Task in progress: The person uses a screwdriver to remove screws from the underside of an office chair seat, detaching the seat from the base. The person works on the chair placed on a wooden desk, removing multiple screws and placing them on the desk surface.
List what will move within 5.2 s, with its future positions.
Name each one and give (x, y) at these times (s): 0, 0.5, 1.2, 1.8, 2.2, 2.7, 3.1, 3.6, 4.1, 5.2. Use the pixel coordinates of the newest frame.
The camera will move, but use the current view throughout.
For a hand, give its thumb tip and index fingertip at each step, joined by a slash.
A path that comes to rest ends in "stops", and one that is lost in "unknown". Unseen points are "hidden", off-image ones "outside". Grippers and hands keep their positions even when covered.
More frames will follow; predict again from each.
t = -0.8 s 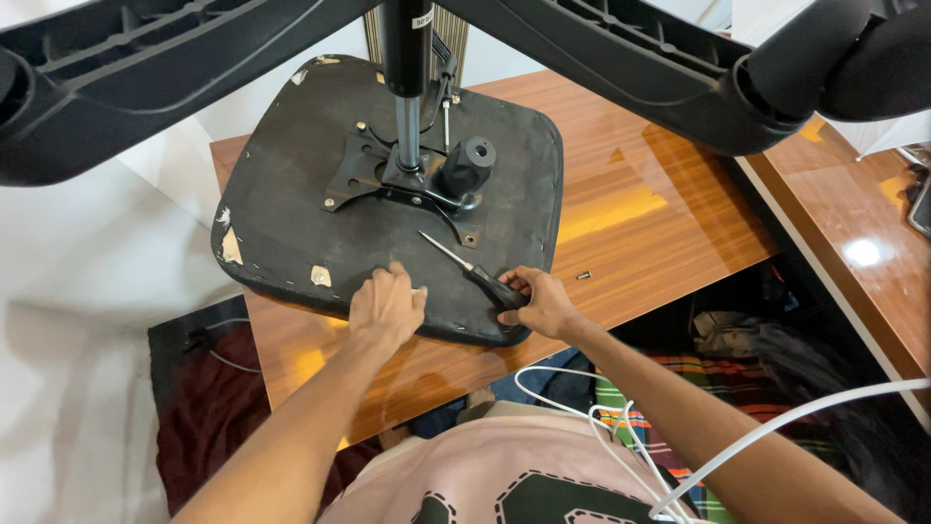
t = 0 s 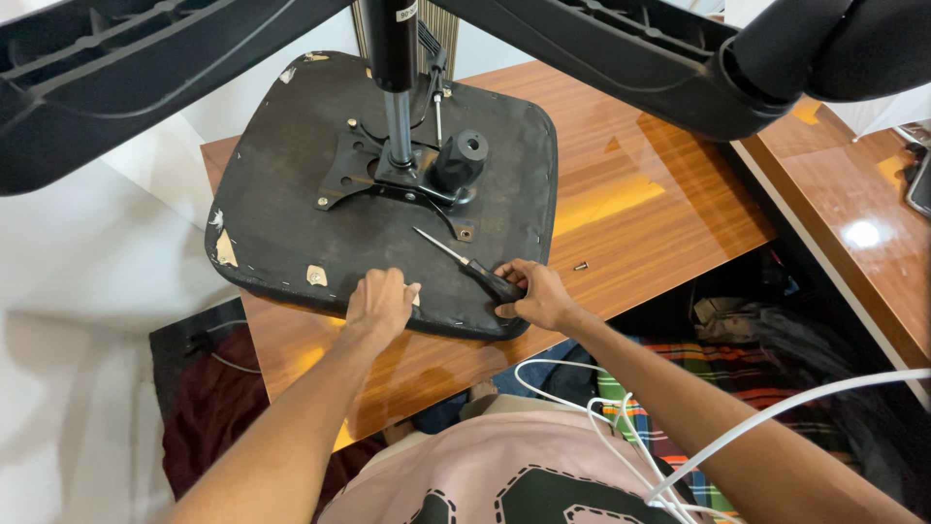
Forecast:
left hand: (416, 292)/(398, 292) (414, 290)/(400, 292) (400, 308)/(407, 289) (409, 308)/(401, 269) (405, 294)/(401, 282) (406, 300)/(409, 288) (423, 299)/(405, 281) (408, 286)/(403, 287) (410, 289)/(406, 281) (427, 291)/(405, 275)

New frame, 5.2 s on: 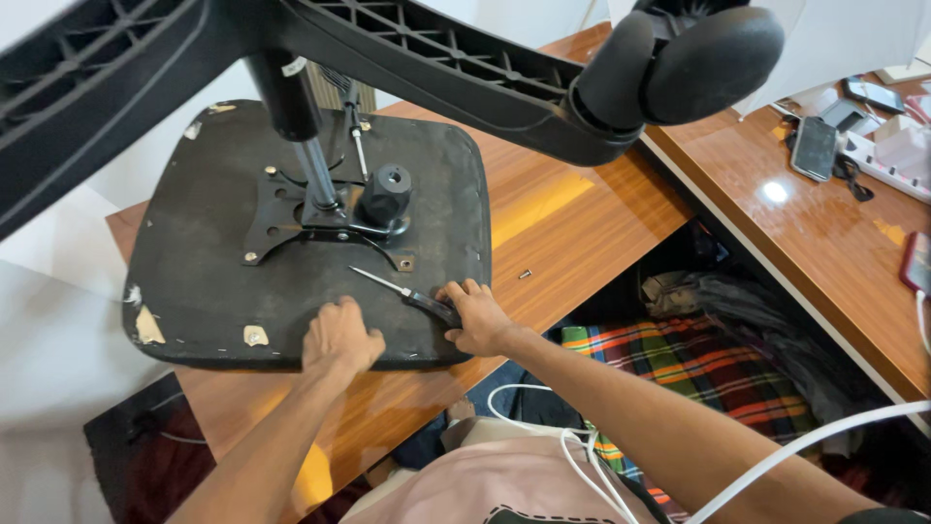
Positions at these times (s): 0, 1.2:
left hand: (373, 331)/(348, 317) (352, 345)/(347, 329)

